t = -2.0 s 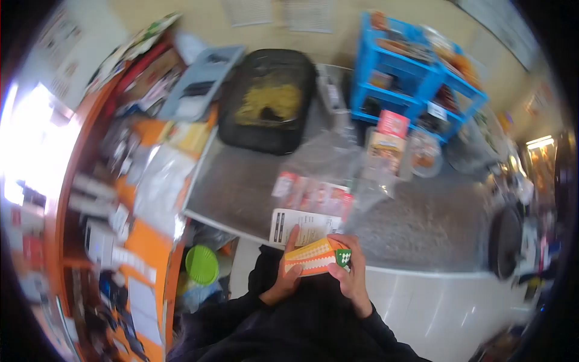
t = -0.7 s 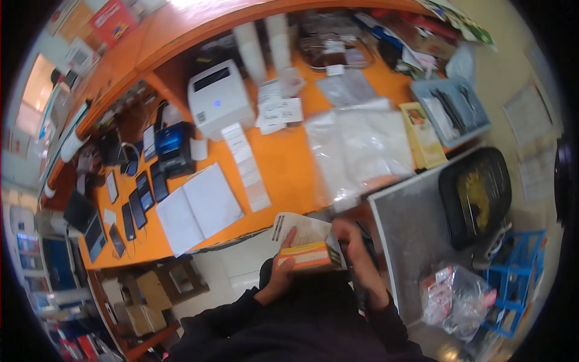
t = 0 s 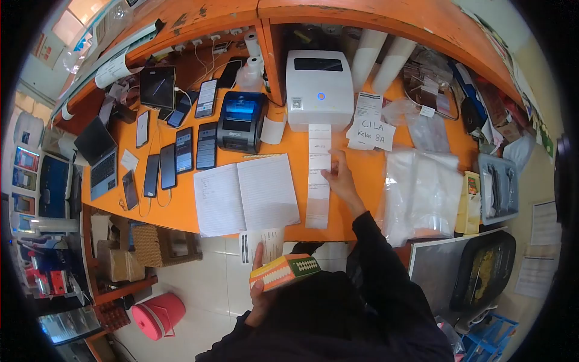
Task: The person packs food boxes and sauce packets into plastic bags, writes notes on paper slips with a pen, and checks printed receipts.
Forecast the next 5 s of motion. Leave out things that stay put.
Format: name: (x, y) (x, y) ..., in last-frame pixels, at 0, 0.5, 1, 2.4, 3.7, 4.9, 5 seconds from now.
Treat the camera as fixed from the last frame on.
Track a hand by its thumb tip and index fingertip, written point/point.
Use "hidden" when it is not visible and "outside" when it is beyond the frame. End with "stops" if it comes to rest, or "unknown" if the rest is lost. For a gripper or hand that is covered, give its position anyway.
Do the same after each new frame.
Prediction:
orange, green and white food box: (284, 271) (291, 267) (291, 269) (308, 274) (418, 324) outside (434, 358)
printed paper receipt: (261, 244) (270, 241) (270, 242) (291, 239) (422, 275) (477, 356) (476, 349)
clear plastic bag with red boxes: (450, 335) (450, 335) (450, 335) (450, 335) (450, 335) (424, 351) (423, 346)
small white label sticker: (317, 216) (317, 216) (317, 216) (331, 208) (400, 314) hidden hidden
left hand: (260, 281)/(262, 245) (266, 276)/(270, 241) (265, 277)/(270, 241) (284, 279)/(289, 236) (399, 317)/(421, 280) outside (450, 359)/(470, 360)
right hand: (324, 171)/(330, 153) (325, 188)/(329, 175) (329, 207)/(334, 189) (340, 212)/(341, 205) (406, 326)/(432, 313) (449, 361)/(443, 356) (442, 355)/(434, 351)

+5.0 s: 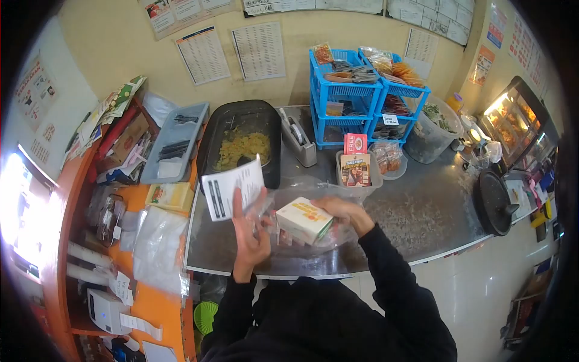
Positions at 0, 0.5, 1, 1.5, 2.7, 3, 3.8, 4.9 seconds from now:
orange, green and white food box: (304, 220) (301, 220) (303, 224) (279, 222) (279, 222) (275, 231) (280, 237) (265, 261)
printed paper receipt: (233, 188) (228, 185) (251, 195) (212, 170) (235, 194) (239, 192) (241, 229) (238, 222)
clear plastic bag with red boxes: (306, 228) (306, 226) (313, 229) (290, 217) (299, 230) (293, 231) (282, 238) (278, 261)
left hand: (262, 225)/(250, 192) (257, 224)/(239, 185) (261, 240)/(258, 202) (237, 210)/(221, 173) (236, 254)/(243, 202) (233, 255)/(247, 206) (244, 228)/(246, 216) (254, 250)/(304, 244)
right hand: (310, 199)/(310, 210) (319, 226)/(330, 203) (297, 225)/(313, 205) (370, 198)/(374, 180) (321, 218)/(320, 212) (308, 216)/(309, 191) (297, 231)/(292, 208) (275, 272)/(260, 252)

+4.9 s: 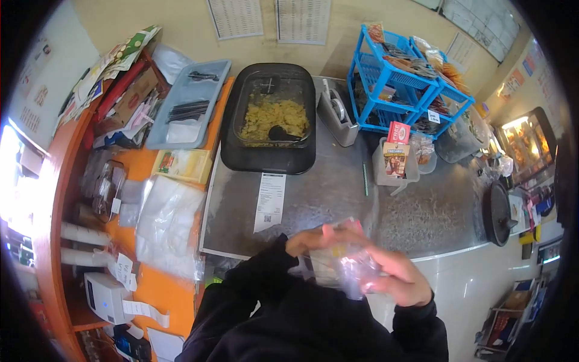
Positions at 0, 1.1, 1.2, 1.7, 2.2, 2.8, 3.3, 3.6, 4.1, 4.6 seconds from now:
orange, green and white food box: (333, 262) (339, 221) (341, 216) (335, 209) hidden hidden hidden hidden hidden hidden
clear plastic bag with red boxes: (340, 260) (336, 232) (329, 221) (326, 222) (313, 238) (321, 239) (322, 239) (309, 241) (298, 243) (308, 245)
left hand: (329, 253)/(368, 241) (330, 213)/(339, 185) (331, 201)/(339, 173) (334, 222)/(342, 196) (337, 237)/(342, 216) (332, 239)/(343, 219) (332, 241)/(342, 220) (326, 249)/(335, 232) (322, 248)/(331, 230) (320, 243)/(325, 228)
right hand: (368, 283)/(349, 260) (354, 209)/(344, 190) (351, 232)/(348, 208) (308, 268)/(306, 259) (291, 222)/(283, 221) (325, 146)/(326, 146) (275, 116)/(279, 93) (186, 163)/(183, 162) (179, 158)/(180, 157) (251, 149)/(251, 143)

